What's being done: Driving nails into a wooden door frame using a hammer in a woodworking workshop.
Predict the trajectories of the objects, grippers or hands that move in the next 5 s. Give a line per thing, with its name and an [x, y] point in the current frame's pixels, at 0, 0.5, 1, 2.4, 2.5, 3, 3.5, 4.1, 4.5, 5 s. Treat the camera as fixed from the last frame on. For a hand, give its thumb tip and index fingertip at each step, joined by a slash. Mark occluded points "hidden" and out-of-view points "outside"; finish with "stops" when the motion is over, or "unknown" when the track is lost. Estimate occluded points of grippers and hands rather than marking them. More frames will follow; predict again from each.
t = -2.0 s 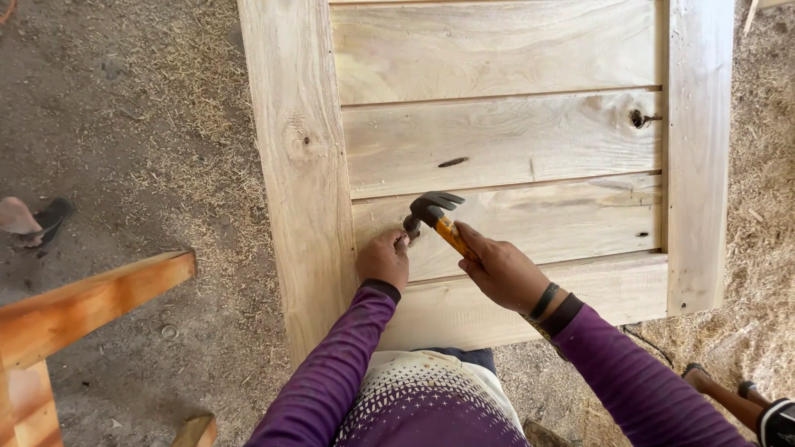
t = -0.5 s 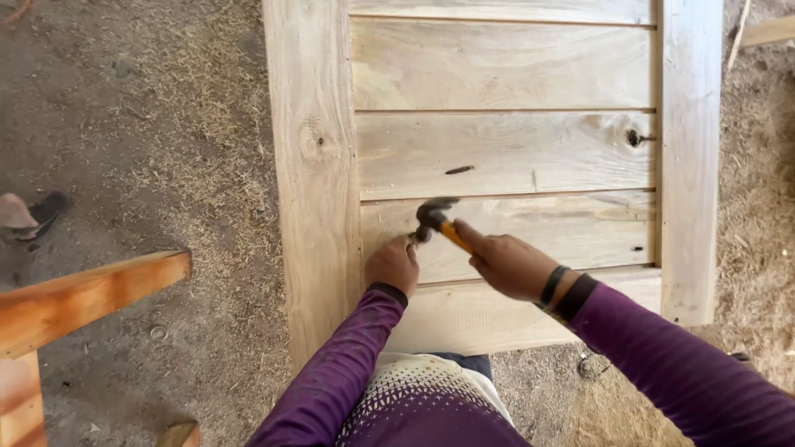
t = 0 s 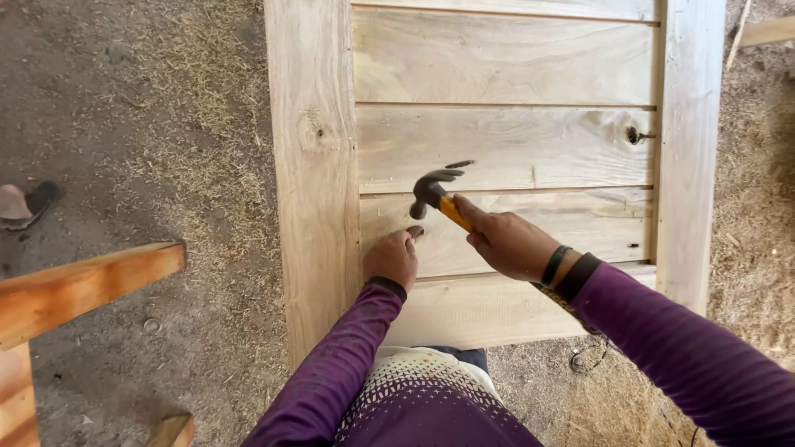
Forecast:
claw hammer with yellow and black handle: [450, 209] [445, 213] [439, 232] [445, 255] [451, 263] [461, 261] [439, 290] [465, 281] [441, 288] [399, 274]
left hand: [411, 241]/[407, 243] [332, 230]/[332, 228] [309, 246]/[314, 231] [300, 241]/[306, 231] [298, 241]/[304, 230] [360, 290]/[365, 261] [420, 336]/[428, 284] [444, 335]/[441, 329] [357, 320]/[363, 316] [200, 272]/[206, 274]
right hand: [469, 239]/[456, 196] [466, 241]/[455, 194] [459, 259]/[449, 216] [449, 288]/[462, 250] [451, 290]/[464, 253] [447, 299]/[472, 247] [440, 336]/[448, 281] [456, 330]/[471, 277] [425, 313]/[452, 283] [372, 281]/[419, 282]

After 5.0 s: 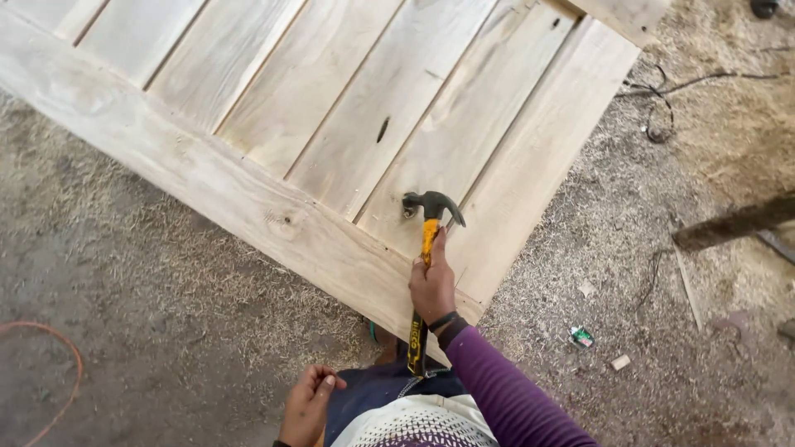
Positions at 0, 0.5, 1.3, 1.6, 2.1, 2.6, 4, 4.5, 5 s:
claw hammer with yellow and black handle: [430, 236] [438, 232] [447, 274] [461, 279] [441, 277] [428, 273] [411, 269] [435, 253] [448, 236]
left hand: [331, 377]/[336, 374] [315, 307]/[317, 306] [427, 189]/[426, 188] [428, 192]/[429, 190] [428, 198]/[429, 196] [423, 202]/[425, 202] [419, 199]/[416, 196] stops
right hand: [420, 260]/[448, 225] [427, 259]/[456, 226] [424, 284]/[461, 278] [435, 288]/[479, 287] [415, 291]/[452, 288] [400, 283]/[438, 286] [387, 273]/[423, 280] [410, 267]/[447, 262] [430, 256]/[462, 241]

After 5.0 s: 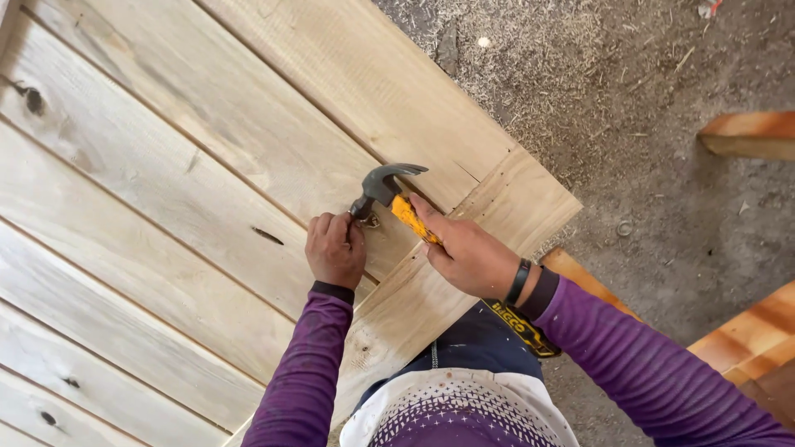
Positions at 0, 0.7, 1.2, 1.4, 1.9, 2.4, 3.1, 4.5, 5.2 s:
claw hammer with yellow and black handle: [406, 214] [398, 218] [417, 210] [408, 217] [421, 209] [408, 210] [430, 207] [395, 264] [394, 233]
left hand: [353, 223]/[351, 219] [354, 225]/[352, 218] [356, 222]/[353, 216] [353, 223]/[351, 216] [259, 200]/[250, 189] stops
right hand: [429, 247]/[417, 189] [421, 249]/[408, 194] [423, 247]/[423, 192] [423, 253]/[417, 197] [426, 248]/[429, 187] [423, 247]/[423, 189] [435, 243]/[439, 190] [410, 285]/[398, 248] [410, 264]/[397, 212]

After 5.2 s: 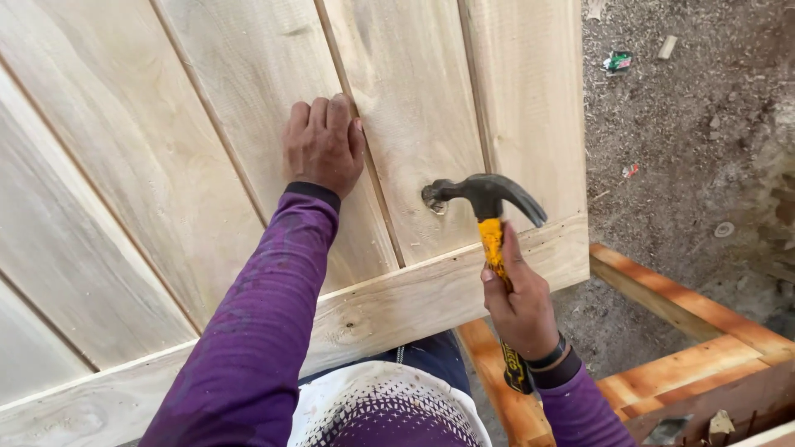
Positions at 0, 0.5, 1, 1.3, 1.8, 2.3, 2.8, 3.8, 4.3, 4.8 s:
claw hammer with yellow and black handle: [492, 238] [555, 290] [658, 233] [686, 203] [626, 144] [598, 66] [552, 65] [418, 236] [419, 251] [423, 233]
left hand: [353, 122]/[345, 103] [324, 129]/[333, 109] [365, 238]/[360, 232] [454, 294]/[450, 290] [467, 279]/[454, 274] [466, 236]/[462, 232] [445, 202]/[439, 203] [437, 198]/[436, 200] stops
right hand: [489, 273]/[513, 222] [541, 325]/[574, 275] [658, 272]/[672, 215] [700, 242]/[696, 183] [668, 174]/[630, 119] [662, 68]/[581, 42] [625, 41]/[524, 50] [429, 208]/[396, 241] [428, 228]/[399, 258] [429, 211]/[393, 237]

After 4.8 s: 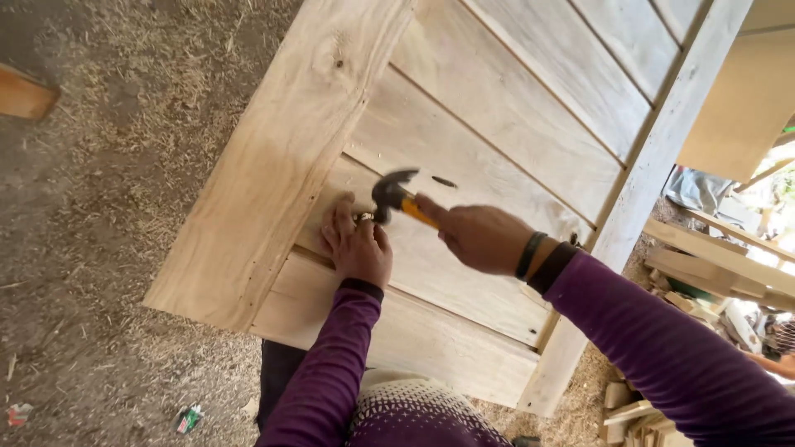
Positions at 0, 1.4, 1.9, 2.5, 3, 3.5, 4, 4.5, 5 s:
claw hammer with yellow and black handle: [415, 210] [414, 191] [437, 237] [418, 250] [422, 245] [430, 232] [425, 230] [460, 238] [487, 356]
left hand: [376, 226]/[373, 225] [226, 185]/[205, 190] [223, 183]/[202, 192] [221, 181]/[200, 191] [222, 180]/[201, 192] [224, 181]/[204, 191] [225, 182]/[204, 190] [230, 181]/[206, 187] [340, 243]/[341, 206]
right hand: [444, 230]/[424, 189] [430, 228]/[416, 179] [441, 276]/[447, 224] [421, 283]/[431, 240] [427, 277]/[435, 235] [438, 262]/[435, 219] [441, 259]/[430, 214] [468, 271]/[468, 224] [480, 378]/[503, 342]

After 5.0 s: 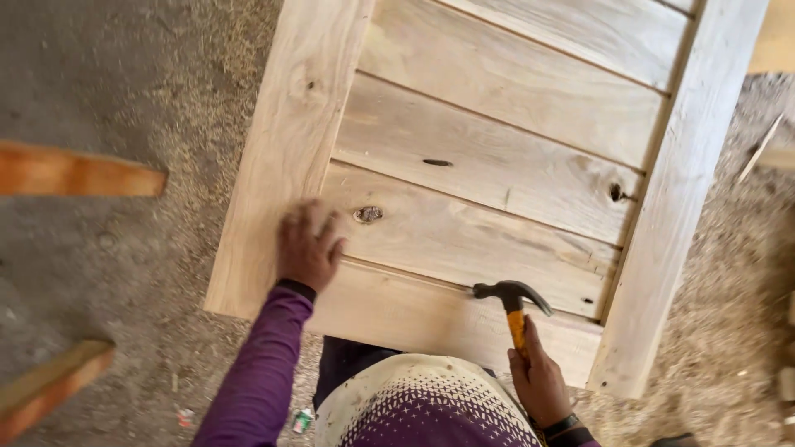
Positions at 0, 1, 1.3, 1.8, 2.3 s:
claw hammer with yellow and black handle: [517, 327] [474, 283] [484, 301] [488, 303] [498, 307]
left hand: [341, 236]/[332, 204] [359, 239]/[365, 213] [358, 241]/[377, 213] [356, 239]/[365, 206] [352, 239]/[361, 208]
right hand: [511, 350]/[532, 310] [478, 315]/[492, 271] [483, 331]/[498, 289] [488, 332]/[503, 292] [497, 334]/[513, 295]

